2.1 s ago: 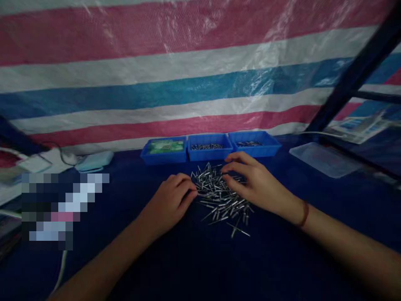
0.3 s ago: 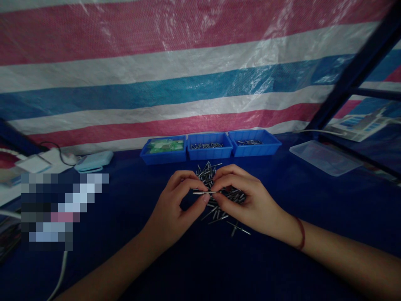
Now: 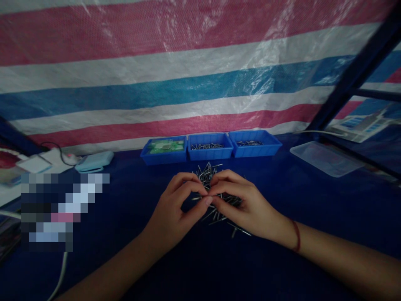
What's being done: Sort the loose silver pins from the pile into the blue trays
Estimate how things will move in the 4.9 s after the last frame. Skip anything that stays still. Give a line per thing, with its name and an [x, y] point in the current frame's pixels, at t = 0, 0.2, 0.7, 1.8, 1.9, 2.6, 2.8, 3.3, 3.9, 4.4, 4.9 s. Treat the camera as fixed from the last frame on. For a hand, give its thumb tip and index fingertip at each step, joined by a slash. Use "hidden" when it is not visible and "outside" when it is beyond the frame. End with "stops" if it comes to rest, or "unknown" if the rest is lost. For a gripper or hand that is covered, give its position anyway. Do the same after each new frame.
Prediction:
silver pin: [203, 196] [211, 180] [249, 141] hidden hidden hidden hidden hidden hidden hidden hidden
silver pin: hidden hidden hidden hidden hidden [207, 193] [210, 193] [213, 195] [208, 195] [214, 171] [257, 139]
left hand: [206, 197]/[207, 196] [206, 195]/[204, 180] [201, 193]/[205, 186] [205, 204]/[205, 201] [205, 205]/[205, 202] [208, 195]/[211, 196] [208, 195]/[213, 197] [214, 201]/[220, 199] [206, 198]/[209, 196] [202, 193]/[204, 190] [191, 192]/[204, 192]
right hand: [214, 201]/[206, 201] [222, 181]/[215, 182] [252, 144]/[253, 139] [220, 187]/[215, 186] [219, 187]/[215, 186] [218, 197]/[209, 192] [216, 198]/[212, 194] [217, 197]/[213, 195] [216, 197]/[213, 195] [226, 174]/[222, 175] [261, 140]/[261, 137]

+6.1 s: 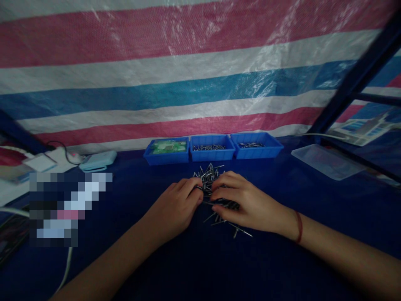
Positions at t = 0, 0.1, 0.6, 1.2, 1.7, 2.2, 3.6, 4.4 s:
silver pin: hidden hidden [206, 193] [209, 192] [211, 189] [254, 130] hidden hidden
left hand: [200, 199]/[201, 201] [200, 198]/[202, 199] [207, 197]/[210, 194] [204, 193]/[208, 191] [203, 192]/[206, 191] [208, 195]/[212, 180] [205, 193]/[211, 197] [210, 198]/[215, 195]
right hand: [214, 208]/[211, 204] [212, 208]/[208, 205] [213, 197]/[208, 199] [212, 196]/[207, 203] [219, 190]/[216, 188] [261, 135]/[260, 137] [214, 198]/[209, 196] [215, 194]/[210, 190]

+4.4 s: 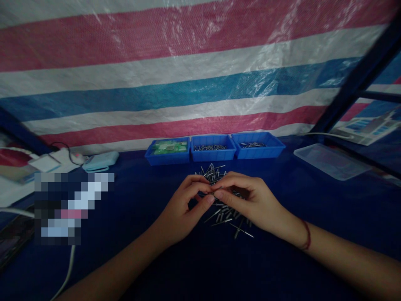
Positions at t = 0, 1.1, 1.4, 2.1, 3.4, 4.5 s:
silver pin: [212, 193] [211, 189] [259, 127] hidden hidden hidden
silver pin: hidden hidden hidden hidden [211, 189] [257, 131]
left hand: [211, 198]/[216, 196] [210, 195]/[209, 194] [201, 188]/[206, 185] [193, 179]/[194, 181] [203, 191]/[207, 188] [205, 193]/[212, 183]
right hand: [216, 194]/[211, 190] [219, 191]/[211, 194] [264, 132]/[260, 133] [237, 164]/[232, 163] [215, 192]/[213, 197] [265, 133]/[262, 135]

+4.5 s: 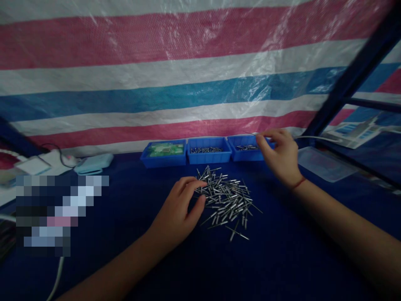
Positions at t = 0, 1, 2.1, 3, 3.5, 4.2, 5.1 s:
silver pin: hidden hidden [208, 195] [214, 175] hidden hidden hidden
left hand: [200, 196]/[207, 185] [196, 192]/[197, 193] [206, 197]/[211, 198] [204, 196]/[205, 191] [199, 198]/[202, 195] [198, 200]/[198, 198] [202, 192]/[207, 196]
right hand: [258, 137]/[256, 138] [225, 179]/[218, 177] [213, 196]/[207, 195] [223, 175]/[217, 177] [251, 146]/[251, 144] [226, 175]/[221, 169] [212, 195]/[209, 191]

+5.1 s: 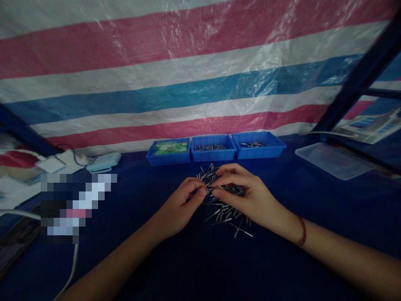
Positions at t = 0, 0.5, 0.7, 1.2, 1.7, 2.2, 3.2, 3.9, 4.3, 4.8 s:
silver pin: [209, 188] [211, 191] [211, 191] [207, 196] [257, 137] hidden hidden hidden hidden hidden
silver pin: hidden hidden hidden hidden hidden hidden [212, 185] [214, 191] [212, 193] [207, 194]
left hand: [205, 189]/[211, 193] [210, 194]/[214, 190] [209, 193]/[212, 192] [209, 197]/[207, 195] [196, 192]/[202, 187] [200, 205]/[205, 201] [201, 190]/[208, 188] [211, 197]/[217, 196] [210, 197]/[212, 194] [206, 195]/[206, 194]
right hand: [215, 192]/[212, 187] [216, 192]/[212, 189] [216, 192]/[213, 189] [213, 199]/[208, 197] [261, 139]/[261, 139] [247, 151]/[246, 148] [218, 186]/[216, 185] [216, 194]/[212, 190] [216, 195]/[211, 191] [216, 199]/[209, 196]

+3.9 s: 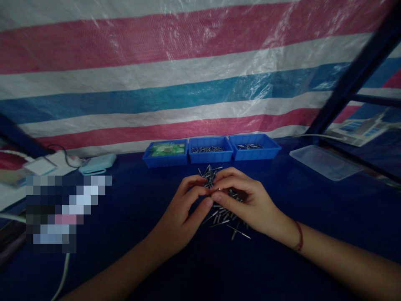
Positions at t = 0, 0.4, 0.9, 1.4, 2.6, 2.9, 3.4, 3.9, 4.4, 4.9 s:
silver pin: [212, 193] [210, 195] [205, 196] [250, 137] hidden hidden hidden hidden hidden hidden
silver pin: hidden hidden hidden hidden hidden [205, 193] [209, 194] [208, 191] [210, 189] [251, 133]
left hand: [209, 199]/[215, 198] [208, 199]/[210, 196] [204, 198]/[204, 196] [201, 191]/[204, 184] [202, 194]/[204, 193] [205, 198]/[206, 188] [204, 196]/[207, 194] [200, 193]/[206, 190] [201, 192]/[206, 189] [200, 189]/[204, 177]
right hand: [214, 196]/[211, 192] [215, 197]/[209, 193] [214, 201]/[208, 199] [254, 141]/[253, 141] [214, 200]/[207, 194] [212, 194]/[206, 193] [211, 200]/[204, 198] [213, 193]/[207, 190] [217, 194]/[211, 188] [258, 139]/[254, 139]

